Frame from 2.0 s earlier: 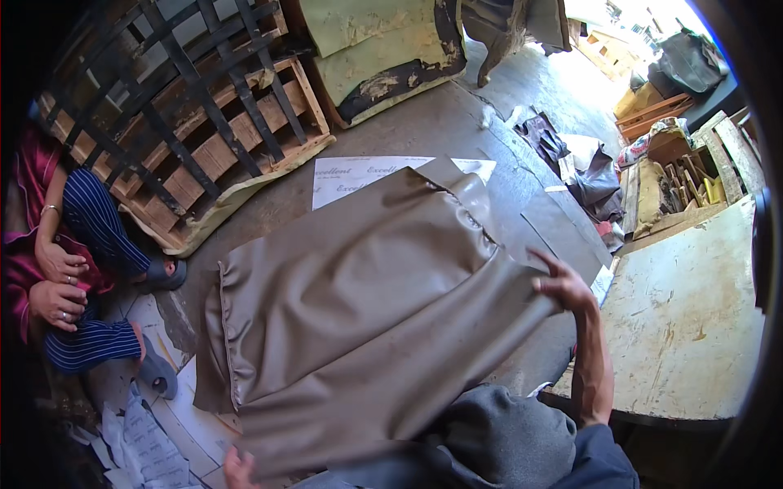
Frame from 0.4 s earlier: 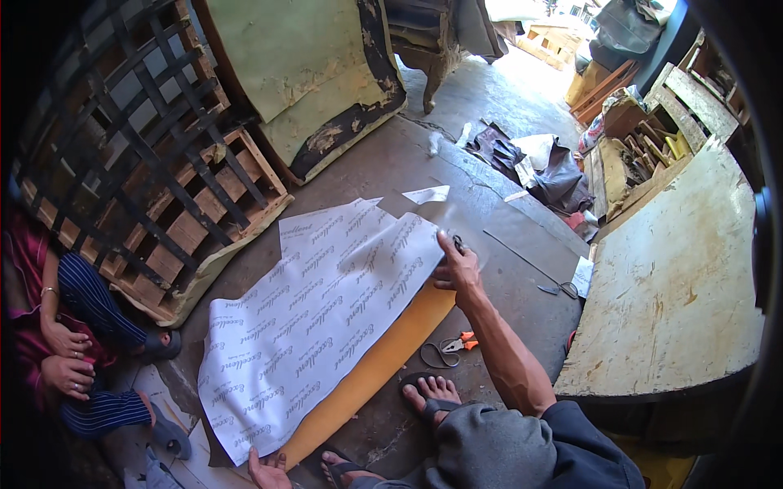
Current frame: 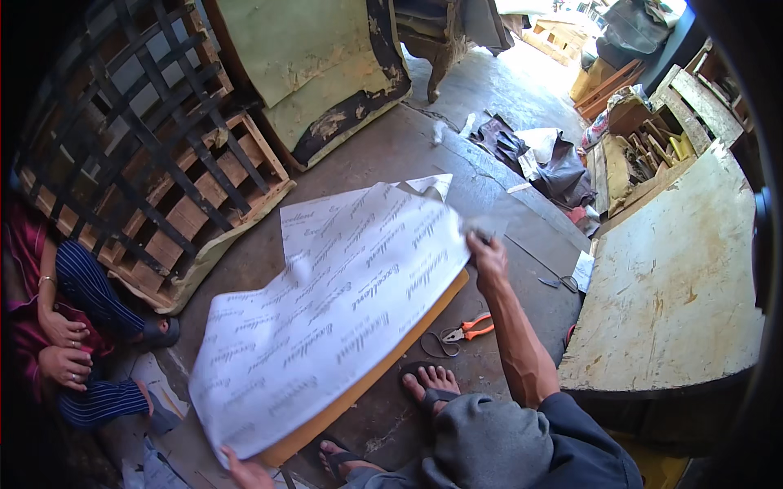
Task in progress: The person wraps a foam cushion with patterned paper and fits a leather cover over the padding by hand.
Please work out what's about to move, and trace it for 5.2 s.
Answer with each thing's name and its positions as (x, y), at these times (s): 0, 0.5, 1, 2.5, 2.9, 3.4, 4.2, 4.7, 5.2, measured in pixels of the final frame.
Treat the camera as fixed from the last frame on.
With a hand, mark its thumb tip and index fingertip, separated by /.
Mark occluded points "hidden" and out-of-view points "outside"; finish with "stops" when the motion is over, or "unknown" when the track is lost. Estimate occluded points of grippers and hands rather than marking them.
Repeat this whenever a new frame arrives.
brown leather cover with white printed backing: (333, 315) (345, 325) (336, 326) (300, 302) (314, 306) (319, 302) (318, 303) (318, 303) (305, 300)
wooden panel padded with yellow foam: (373, 377) hidden hidden hidden hidden hidden hidden hidden (322, 337)
left hand: (218, 435)/(233, 432) (279, 459)/(261, 449) (266, 463)/(262, 457) (240, 419)/(242, 426) (270, 398)/(270, 393) (273, 396)/(265, 391) (273, 395)/(269, 395) (265, 395)/(267, 386) (219, 396)/(230, 397)
right hand: (468, 233)/(467, 230) (470, 265)/(470, 259) (460, 268)/(457, 264) (462, 241)/(464, 234) (390, 305)/(391, 303) (384, 311)/(383, 305) (383, 310)/(384, 309) (385, 308)/(385, 305) (376, 269)/(384, 274)

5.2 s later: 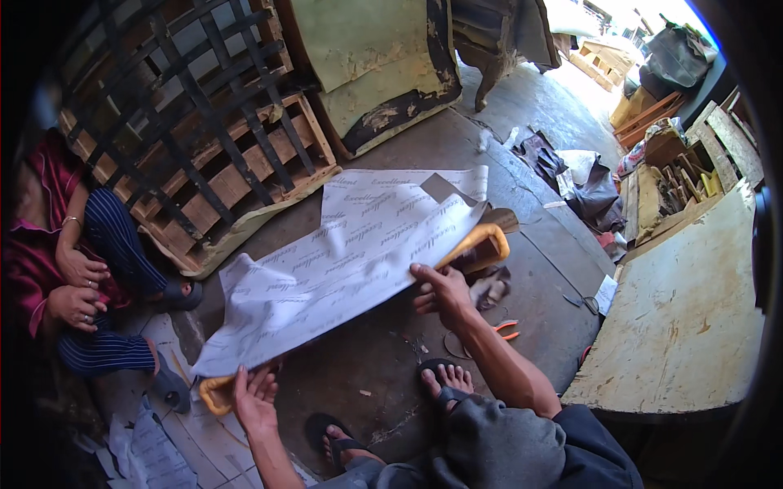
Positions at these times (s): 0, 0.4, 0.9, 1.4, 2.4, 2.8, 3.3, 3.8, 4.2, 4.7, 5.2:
brown leather cover with white printed backing: (343, 284) (325, 269) (318, 265) (317, 265) (320, 270) stops
wooden panel padded with yellow foam: (367, 312) (355, 306) (349, 300) (347, 301) (354, 305) (357, 304) stops
left hand: (238, 365)/(248, 369) (304, 309)/(295, 302) (297, 305)/(298, 305) (296, 303)/(296, 311) (346, 312)/(355, 292) stops
right hand: (416, 263)/(421, 271) (410, 248)/(420, 262) (394, 276)/(385, 260) (387, 280)/(376, 264) (391, 302)/(370, 280) stops

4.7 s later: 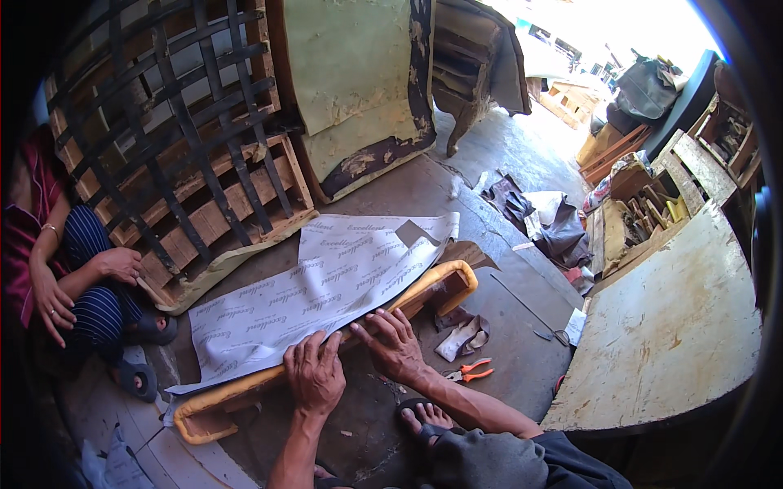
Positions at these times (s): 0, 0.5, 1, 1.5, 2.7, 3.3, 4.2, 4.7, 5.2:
brown leather cover with white printed backing: (306, 308) (306, 309) (306, 309) (306, 309) (306, 309) (290, 315) (282, 313) (267, 318) (265, 318)
wooden panel padded with yellow foam: (343, 344) (342, 344) (343, 344) (343, 343) (344, 343) (300, 367) (303, 357) (294, 369) (292, 362)
left hand: (331, 352)/(334, 332) (331, 353)/(335, 332) (331, 354)/(335, 333) (332, 356)/(336, 333) (333, 356)/(338, 334) (344, 353)/(348, 329) (212, 383)/(204, 367) (180, 391)/(182, 387) (177, 399)/(178, 391)
right hand: (375, 343)/(354, 325) (375, 345)/(354, 326) (376, 344)/(354, 327) (375, 345)/(355, 327) (375, 347)/(356, 326) (386, 338)/(367, 321) (384, 335)/(364, 316) (362, 311)/(359, 303) (360, 311)/(354, 305)

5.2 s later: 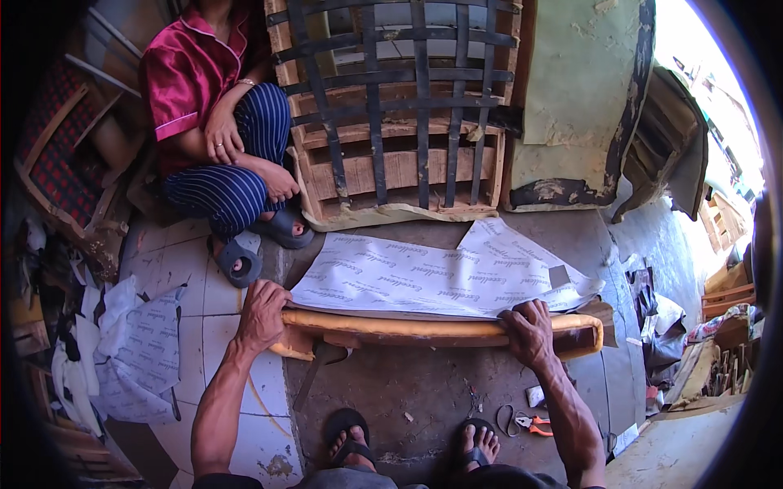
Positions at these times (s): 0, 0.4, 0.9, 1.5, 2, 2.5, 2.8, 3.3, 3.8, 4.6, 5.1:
brown leather cover with white printed backing: (422, 281) (429, 283) (438, 284) (447, 289) (449, 288) (455, 287) (458, 290) (462, 290) stops
wooden panel padded with yellow foam: (422, 333) (432, 333) (449, 330) (457, 336) (469, 338) (478, 333) (472, 338) (465, 334) (466, 337) (469, 336) (471, 331)
left hand: (279, 303)/(286, 297) (299, 310)/(295, 302) (433, 332)/(451, 298) (428, 328)/(443, 307) (473, 331)/(476, 310) (474, 330)/(468, 312) (471, 333)/(465, 313) (422, 322)/(418, 305) stops
right hand: (503, 321)/(503, 313) (504, 319)/(502, 309) (502, 326)/(495, 311) (500, 341)/(493, 316) (536, 325)/(528, 305) (579, 323)/(578, 303) (589, 327)/(588, 312) (588, 323)/(587, 307) stops

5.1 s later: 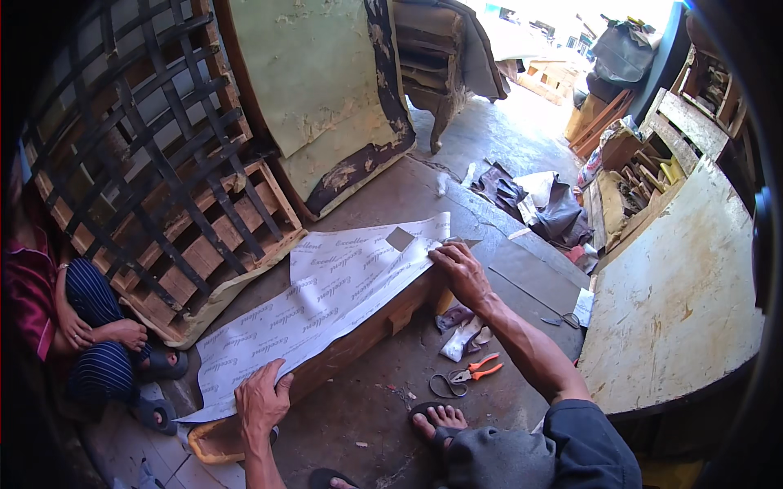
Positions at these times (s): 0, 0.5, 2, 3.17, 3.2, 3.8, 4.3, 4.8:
brown leather cover with white printed backing: (306, 322) (308, 318) (305, 320) (306, 320) (305, 320) (316, 319) (300, 322) (276, 338)
wooden panel padded with yellow foam: (336, 353) (337, 355) (337, 354) (337, 354) (337, 354) (351, 340) (340, 350) (314, 369)
small leather offcut with printed backing: (538, 271) (538, 271) (538, 271) (538, 271) (538, 271) (538, 271) (540, 278) (407, 318)
right hand: (445, 265)/(432, 251) (443, 267)/(431, 252) (441, 267)/(431, 251) (442, 267)/(432, 251) (442, 267)/(431, 251) (484, 257)/(486, 249) (510, 282)/(509, 277) (429, 364)/(422, 353)

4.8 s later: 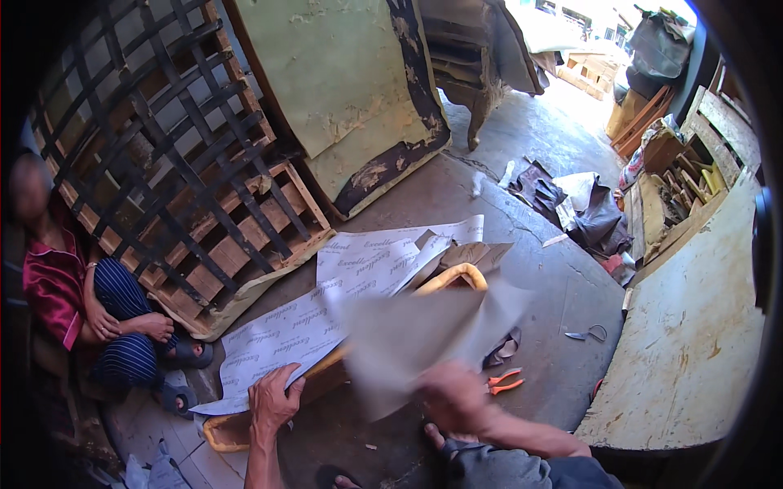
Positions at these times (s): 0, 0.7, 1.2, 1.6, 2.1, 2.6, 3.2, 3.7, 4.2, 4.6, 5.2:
brown leather cover with white printed backing: (294, 336) (308, 338) (298, 341) (297, 340) (286, 344) (241, 367) (241, 370) (238, 372) (237, 376) stops
wooden panel padded with yellow foam: (330, 369) (340, 362) (335, 365) (333, 366) (332, 370) (329, 382) stops
small leather offcut with printed backing: (422, 336) (373, 456) (349, 443) (335, 452) outside (250, 384) (247, 388) (233, 396) (191, 423) (185, 426) (191, 429)
left hand: (300, 377)/(294, 363) (306, 373)/(298, 359) (308, 376)/(302, 361) (308, 374)/(304, 360) (312, 380)/(306, 362) (309, 385)/(292, 378) (313, 388)/(306, 377) stops
right hand: (444, 381)/(437, 371) (352, 430)/(344, 416) (332, 398)/(322, 391) (337, 391)/(328, 382) (339, 341)/(327, 322) (261, 321)/(264, 310) (267, 325)/(271, 315) (254, 331)/(252, 318) (247, 344)/(244, 331) (246, 344)/(243, 332) (245, 362)/(237, 348)

